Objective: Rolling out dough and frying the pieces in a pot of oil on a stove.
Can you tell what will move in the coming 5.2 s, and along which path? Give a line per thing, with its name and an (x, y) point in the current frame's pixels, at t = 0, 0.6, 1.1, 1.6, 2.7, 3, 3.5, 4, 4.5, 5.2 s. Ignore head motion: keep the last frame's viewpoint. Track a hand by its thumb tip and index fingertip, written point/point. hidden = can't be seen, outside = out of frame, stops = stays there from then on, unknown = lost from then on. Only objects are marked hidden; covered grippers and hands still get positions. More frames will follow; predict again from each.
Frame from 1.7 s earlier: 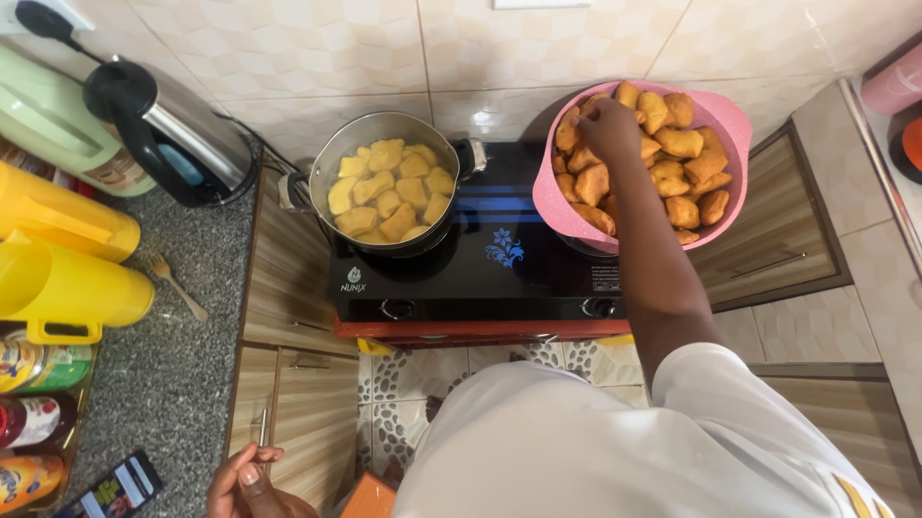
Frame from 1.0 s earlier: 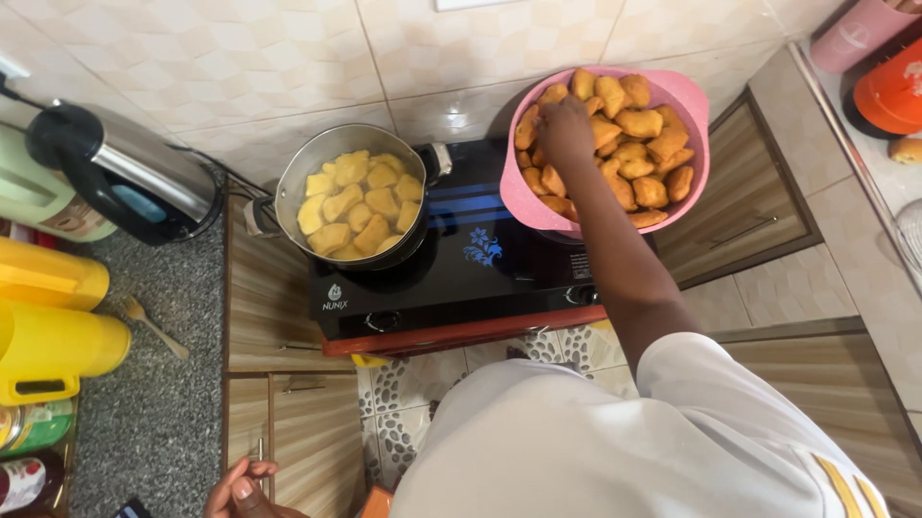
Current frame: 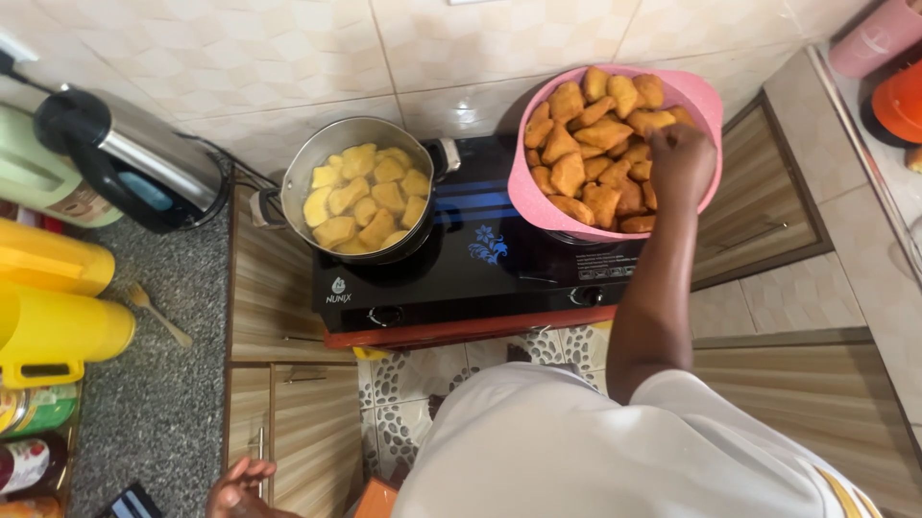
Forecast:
metal fork: (158, 314) (158, 314) (158, 314) (158, 314) (202, 324) (213, 327) (334, 293) (385, 207) (376, 235) (403, 206)
left hand: (226, 492)/(243, 463) (347, 390)/(286, 371) (345, 375)/(325, 364) (230, 434)/(219, 417) (189, 315)/(188, 322) (235, 343)/(239, 343) (367, 319)/(359, 318) (205, 338)/(162, 342) (231, 354)/(170, 341) (229, 356)/(171, 342)
right hand: (651, 130)/(658, 140) (501, 244)/(499, 227) (378, 355)/(358, 355) (312, 412)/(304, 403) (462, 366)/(450, 347) (433, 340)/(419, 323) (372, 342)/(364, 339) (422, 216)/(412, 211) (403, 224)/(408, 230) (431, 201)/(427, 207)

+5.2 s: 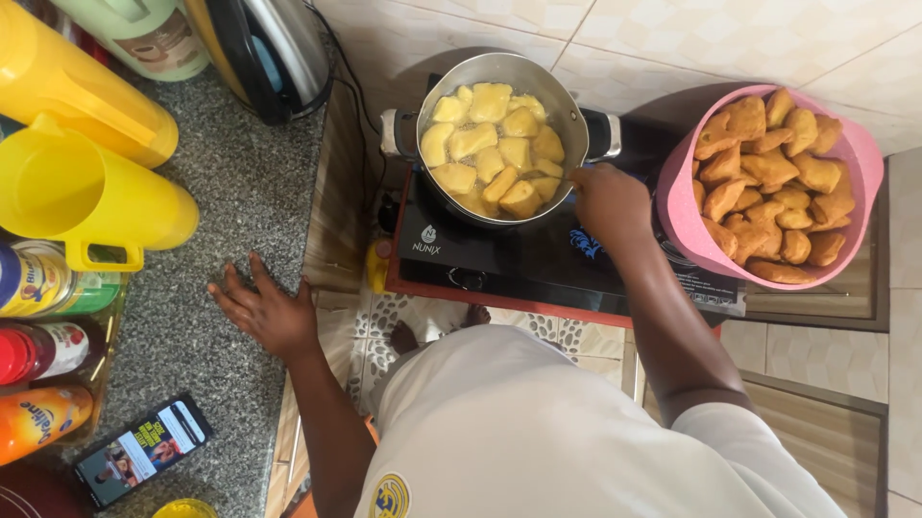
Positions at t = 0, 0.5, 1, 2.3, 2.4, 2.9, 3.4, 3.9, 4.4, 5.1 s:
metal fork: (556, 183) (556, 169) (552, 178) (549, 173) (534, 177) (542, 193) (563, 132) (571, 141) (571, 136) (572, 128)
right hand: (582, 186)/(571, 189) (582, 171)/(584, 173) (571, 185)/(570, 190) (569, 185)/(559, 183) (555, 188)/(546, 187) (557, 196)/(546, 195) (579, 138)/(577, 137) (599, 141)/(598, 145) (573, 122)/(572, 125) (589, 133)/(590, 134)

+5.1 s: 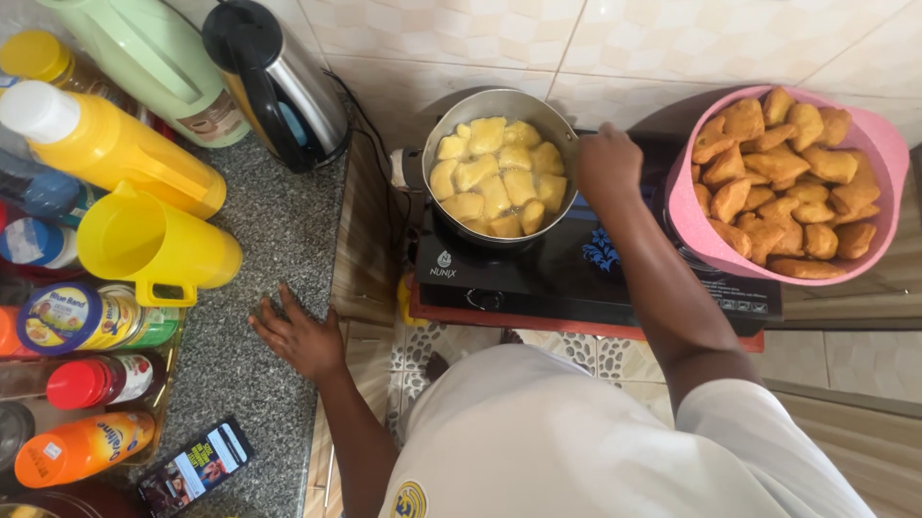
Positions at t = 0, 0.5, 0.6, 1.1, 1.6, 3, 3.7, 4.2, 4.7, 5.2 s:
metal fork: (565, 147) (567, 191) (568, 196) (545, 190) (536, 202) (583, 146) (573, 186) (573, 175) (552, 171) (547, 167)
right hand: (586, 150)/(588, 151) (605, 184)/(587, 189) (600, 191)/(582, 198) (572, 195)/(562, 194) (561, 204)/(550, 200) (615, 177)/(607, 166) (602, 207)/(586, 188) (598, 193)/(585, 180) (595, 190)/(583, 180) (594, 179)/(584, 171)

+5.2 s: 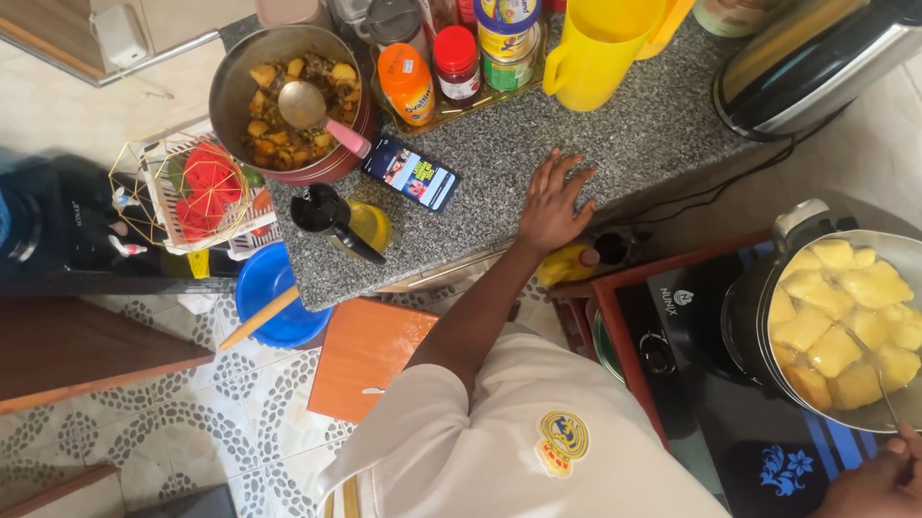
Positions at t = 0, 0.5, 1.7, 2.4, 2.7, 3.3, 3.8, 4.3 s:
metal fork: (879, 377) (915, 438) outside (913, 433) (913, 427) outside outside (884, 408)
right hand: (903, 443)/(907, 426) (919, 461)/(919, 439) outside outside outside outside outside (912, 463)/(903, 442)

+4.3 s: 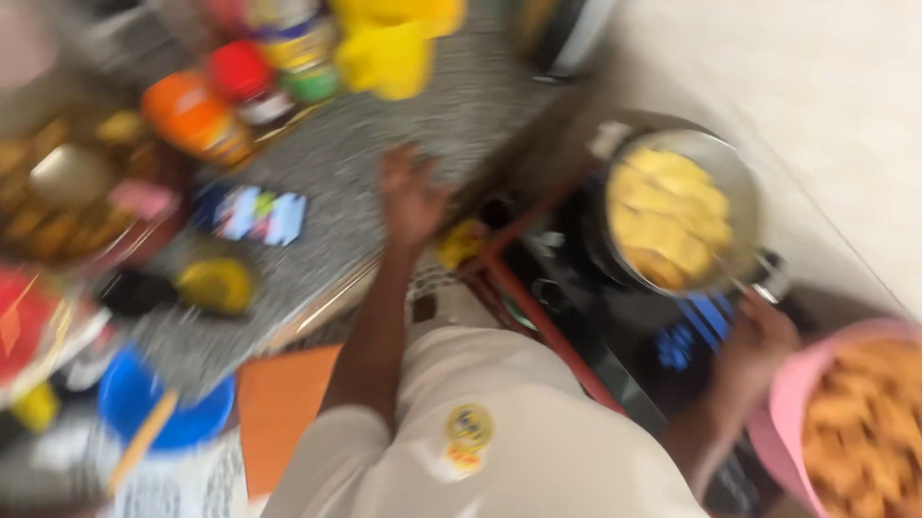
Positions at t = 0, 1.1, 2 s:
metal fork: (726, 273) (677, 255) (674, 238)
right hand: (756, 307)/(745, 294) (698, 286)/(698, 277) (689, 258)/(682, 244)

